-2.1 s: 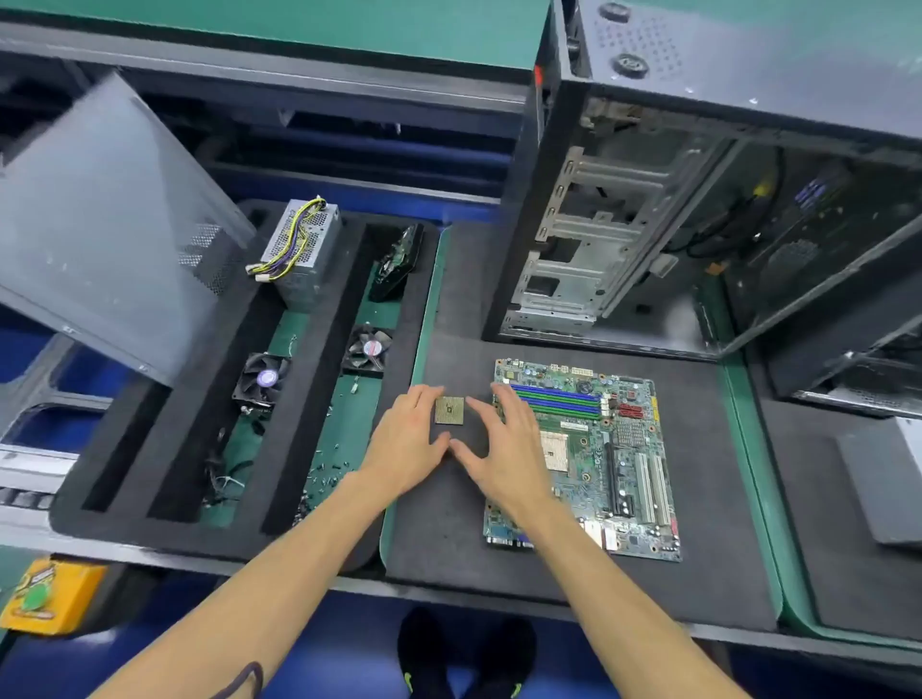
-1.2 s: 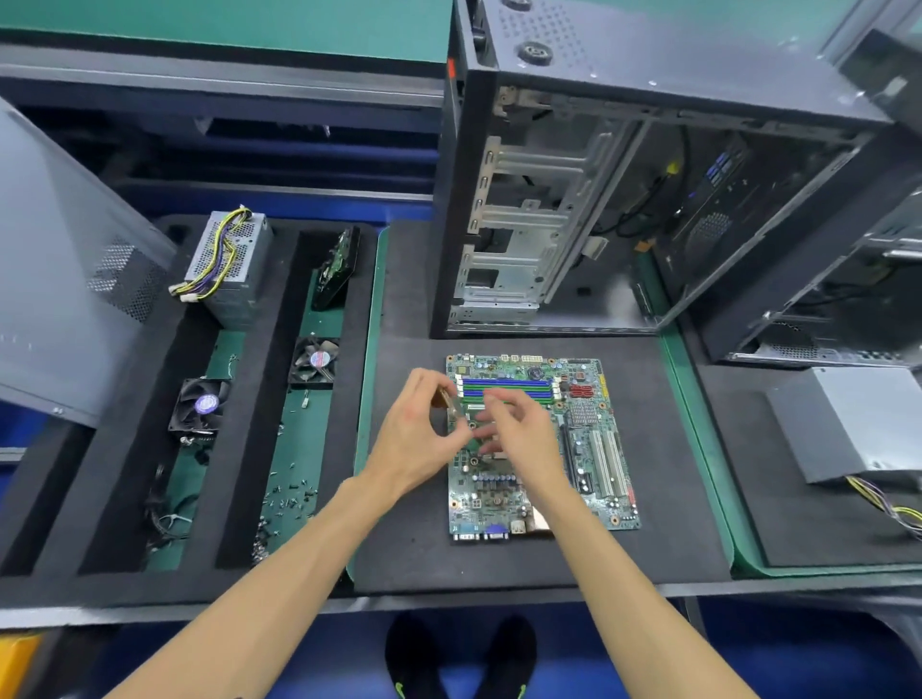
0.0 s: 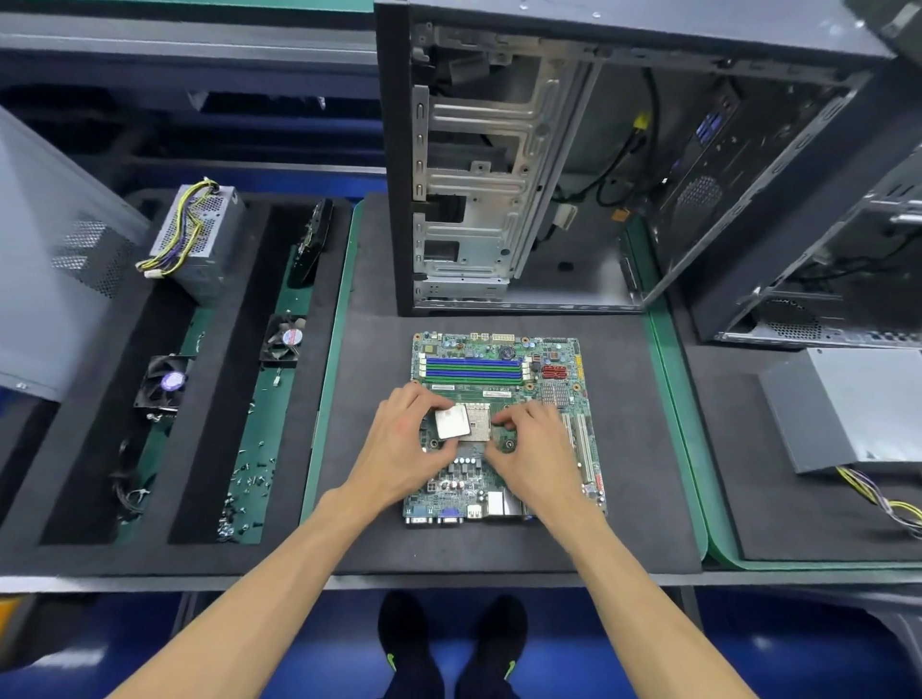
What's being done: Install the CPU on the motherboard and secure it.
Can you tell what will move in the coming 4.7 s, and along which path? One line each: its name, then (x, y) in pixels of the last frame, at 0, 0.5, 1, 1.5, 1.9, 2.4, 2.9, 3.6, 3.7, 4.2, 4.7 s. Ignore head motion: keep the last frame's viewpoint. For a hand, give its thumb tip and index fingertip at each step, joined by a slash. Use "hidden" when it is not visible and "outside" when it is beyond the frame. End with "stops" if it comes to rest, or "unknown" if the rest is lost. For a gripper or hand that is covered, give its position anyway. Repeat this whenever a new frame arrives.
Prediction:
square CPU chip: (452, 421) (459, 425) (471, 418) (481, 413) (480, 411) (490, 423) (479, 420) stops
left hand: (454, 439)/(452, 407) (458, 445)/(457, 410) (467, 438)/(468, 391) (473, 434)/(471, 374) (475, 430)/(465, 371) (474, 445)/(482, 392) (485, 439)/(484, 396) (477, 441)/(475, 403) stops
right hand: (487, 440)/(493, 418) (496, 378)/(504, 401) (501, 388)/(488, 413) (493, 412)/(486, 410) (488, 414)/(485, 408) (489, 409)/(481, 413) (482, 413)/(474, 404) (495, 402)/(496, 396) stops

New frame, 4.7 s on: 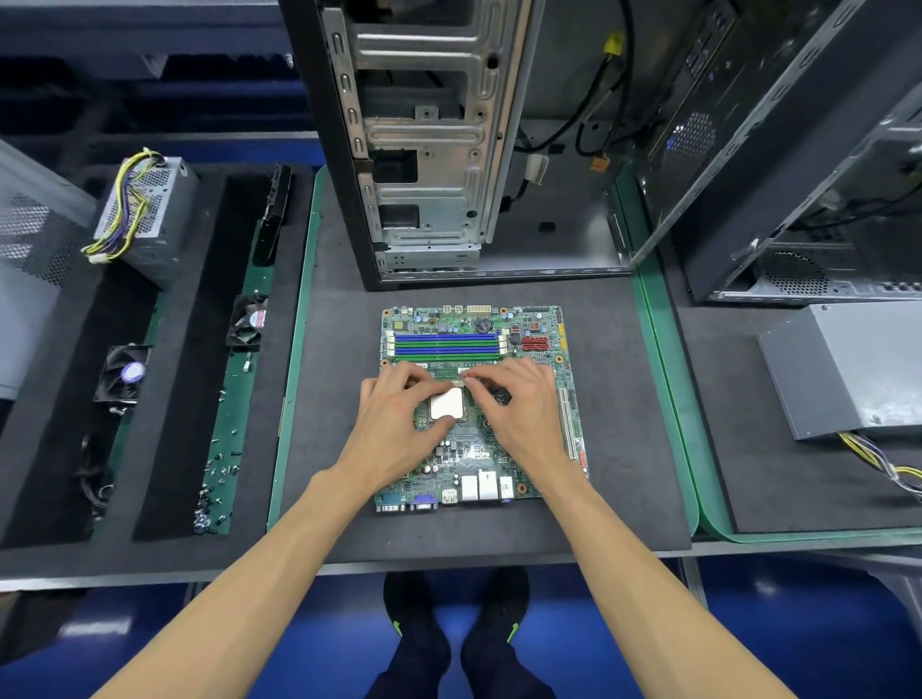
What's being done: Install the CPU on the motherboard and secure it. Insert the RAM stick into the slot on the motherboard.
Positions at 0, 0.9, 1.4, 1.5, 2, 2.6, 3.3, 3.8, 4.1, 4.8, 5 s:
green RAM stick: hidden hidden hidden hidden hidden hidden hidden hidden (207, 421) (264, 407) (269, 408)
left hand: (452, 417)/(449, 383) (444, 430)/(454, 407) (438, 431)/(454, 409) (439, 434)/(454, 410) (438, 435)/(454, 412) (414, 411)/(381, 383) (408, 407)/(377, 380) (235, 423)/(239, 396) (161, 409)/(162, 383) (265, 404)/(264, 391) (271, 400)/(278, 397)
right hand: (468, 380)/(471, 373) (463, 386)/(469, 389) (464, 416)/(472, 419) (463, 419)/(473, 422) (461, 412)/(464, 424) (515, 402)/(537, 373) (519, 388)/(561, 354) (341, 378)/(340, 369) (240, 390)/(237, 387) (258, 384)/(255, 381) (260, 384)/(257, 381)

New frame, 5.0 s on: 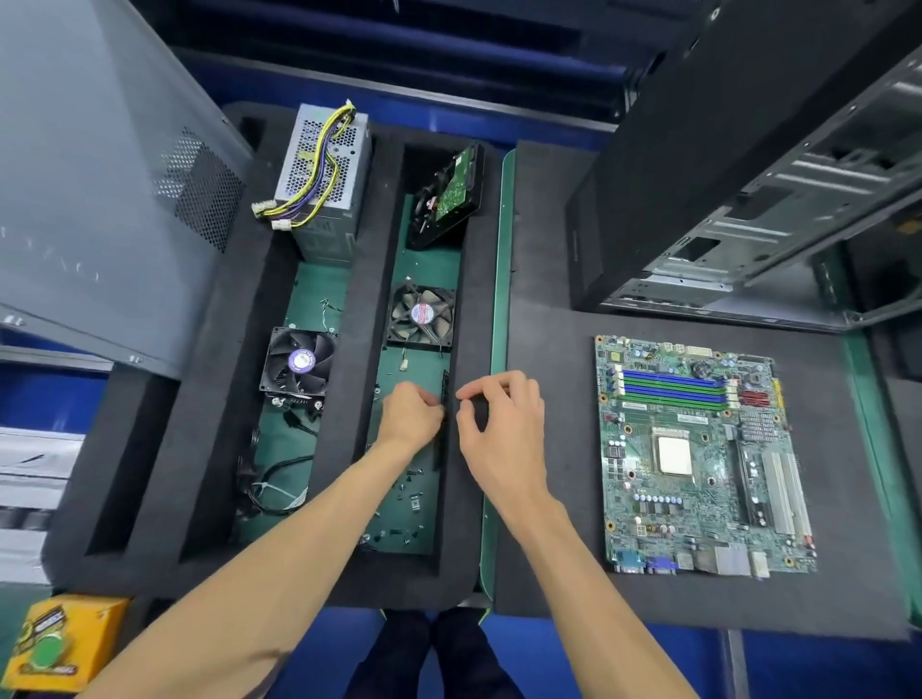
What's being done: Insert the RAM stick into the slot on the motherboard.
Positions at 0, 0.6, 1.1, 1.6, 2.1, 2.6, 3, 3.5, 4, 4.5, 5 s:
green RAM stick: (439, 419) (480, 369) (613, 438) (790, 486) (773, 448) (706, 360) (722, 370) (689, 368) (685, 370) (688, 371) (731, 374)
left hand: (434, 408)/(433, 403) (473, 370)/(475, 363) (588, 406)/(589, 408) (791, 491)/(792, 456) (726, 444)/(729, 416) (649, 357)/(666, 353) (672, 362)/(680, 344) (614, 362)/(615, 369) (608, 364)/(611, 367) (614, 359)/(621, 352) (682, 370)/(690, 367)
right hand: (468, 402)/(462, 398) (492, 402)/(491, 399) (623, 455)/(626, 442) (778, 447)/(755, 433) (748, 439)/(725, 431) (733, 375)/(720, 373) (715, 366)/(707, 361) (700, 366)/(687, 358) (700, 371)/(690, 361) (695, 382)/(686, 372) (744, 376)/(747, 362)

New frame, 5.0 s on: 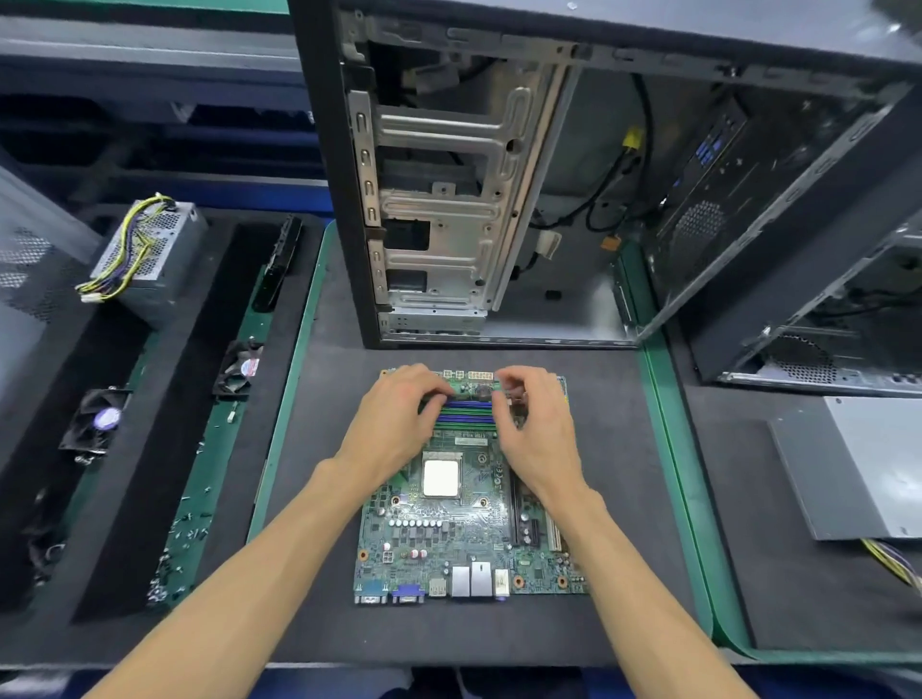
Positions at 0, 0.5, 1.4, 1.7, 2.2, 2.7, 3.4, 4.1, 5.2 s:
green RAM stick: (465, 391) (468, 400) (415, 402) (409, 400) (411, 402) (482, 404) (477, 403) (461, 402) (461, 402)
left hand: (442, 394)/(452, 390) (445, 398)/(455, 393) (370, 394)/(383, 399) (398, 382)/(378, 414) (400, 391)/(387, 406) (486, 390)/(469, 388) (494, 390)/(472, 400) (429, 383)/(411, 374) (409, 430)/(373, 417)
right hand: (498, 393)/(498, 380) (526, 408)/(513, 400) (414, 390)/(419, 397) (410, 391)/(418, 403) (412, 390)/(417, 401) (518, 380)/(517, 401) (488, 400)/(521, 407) (539, 395)/(533, 404) (562, 456)/(578, 438)

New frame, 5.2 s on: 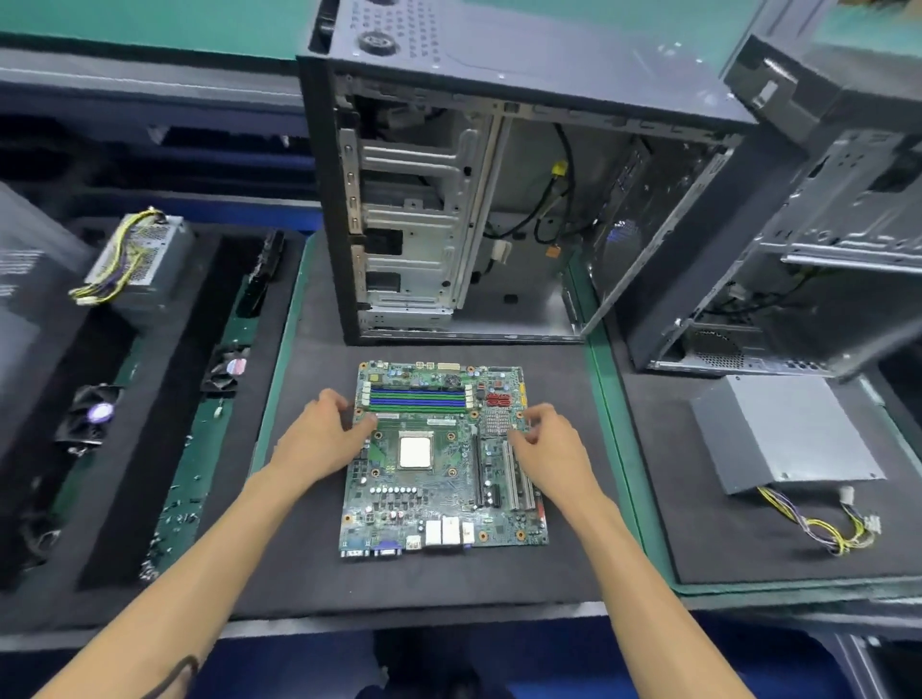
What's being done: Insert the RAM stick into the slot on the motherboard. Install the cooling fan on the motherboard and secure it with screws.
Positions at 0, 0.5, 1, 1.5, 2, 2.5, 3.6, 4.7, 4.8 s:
black CPU cooling fan with purple label: (92, 415) (92, 415) (92, 415) (68, 427) (99, 428) (49, 331) (368, 421) (412, 436) (412, 435)
left hand: (376, 413)/(342, 406) (265, 515)/(258, 507) (49, 535)/(49, 515) (53, 459)/(59, 388) (93, 451)/(100, 389) (60, 353)/(15, 281) (367, 475)/(384, 379) (416, 481)/(427, 389) (415, 480)/(426, 389)
right hand: (510, 427)/(524, 413) (383, 471)/(381, 474) (177, 483)/(165, 484) (65, 435)/(79, 408) (88, 418)/(92, 396) (17, 339)/(108, 339) (493, 393)/(470, 395) (486, 409)/(474, 410) (486, 409)/(472, 409)

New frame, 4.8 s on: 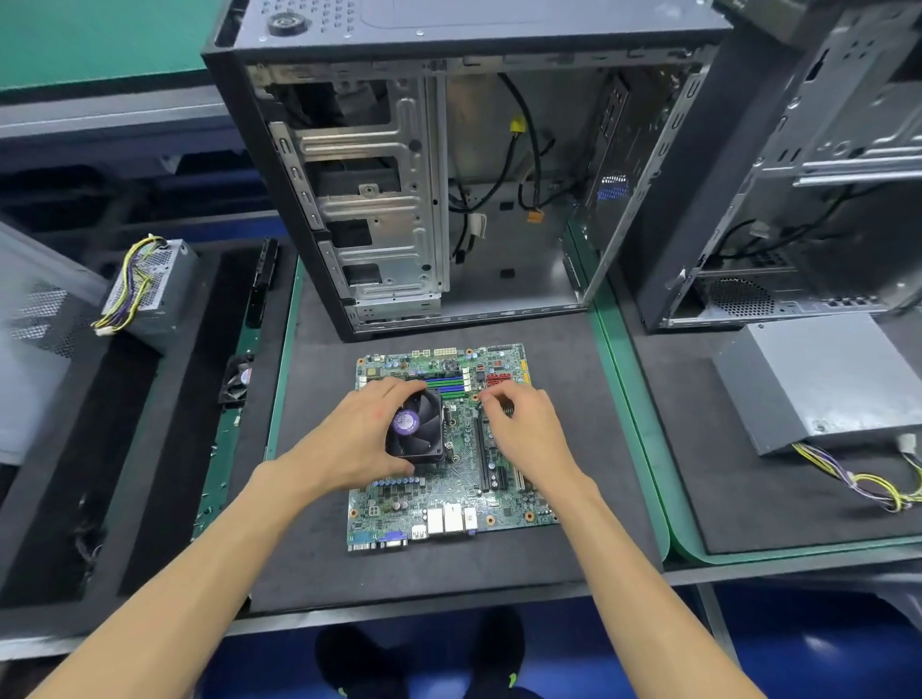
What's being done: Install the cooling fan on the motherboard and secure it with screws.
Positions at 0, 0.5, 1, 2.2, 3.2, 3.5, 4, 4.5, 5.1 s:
black CPU cooling fan with purple label: (415, 424) (421, 424) (421, 430) hidden hidden hidden hidden (158, 658) (369, 508)
orange and grey screwdriver: hidden hidden hidden outside outside outside outside outside (456, 479)
left hand: (420, 468)/(425, 376) (426, 468)/(430, 375) (429, 476)/(431, 377) outside outside outside outside outside (415, 498)/(394, 440)
right hand: (489, 392)/(478, 393) (490, 393)/(478, 393) (473, 391)/(465, 389) outside outside outside outside outside (451, 424)/(468, 442)

